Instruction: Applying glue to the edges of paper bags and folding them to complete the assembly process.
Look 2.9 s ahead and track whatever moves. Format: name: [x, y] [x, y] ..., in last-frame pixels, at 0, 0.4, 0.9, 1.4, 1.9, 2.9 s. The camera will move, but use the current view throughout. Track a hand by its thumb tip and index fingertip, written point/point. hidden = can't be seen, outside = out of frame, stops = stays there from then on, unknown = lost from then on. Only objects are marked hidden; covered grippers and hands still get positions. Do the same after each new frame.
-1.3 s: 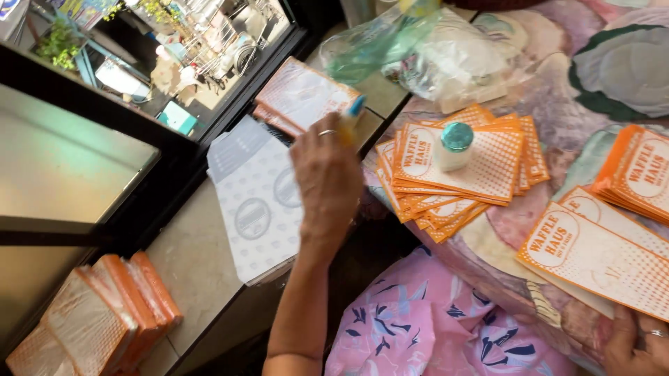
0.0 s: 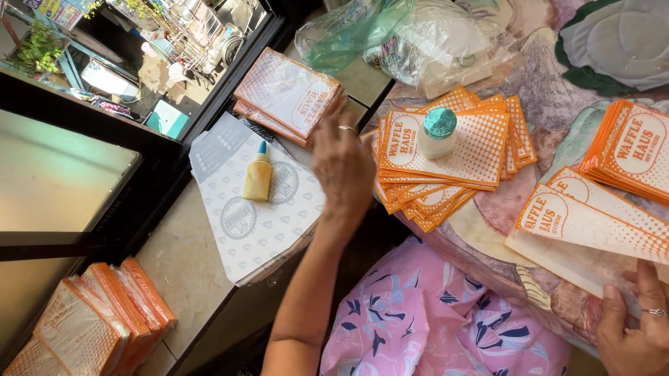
plastic-wrapped pack of orange paper bags: [287, 92] [283, 87] [217, 125] [213, 158] [216, 163] [216, 163]
unfolded Waffle Haus paper bag: [591, 235] [590, 235] [584, 233] [584, 238] [567, 244] [606, 243]
left hand: [371, 137]/[356, 117] [301, 133]/[302, 98] [195, 157]/[190, 144] [187, 213]/[197, 196] [507, 286]/[528, 291] [535, 236]/[557, 244]
right hand: [612, 285]/[648, 261] [618, 283]/[641, 262] [616, 287]/[635, 273] [619, 290]/[638, 293] [596, 287]/[636, 260] outside

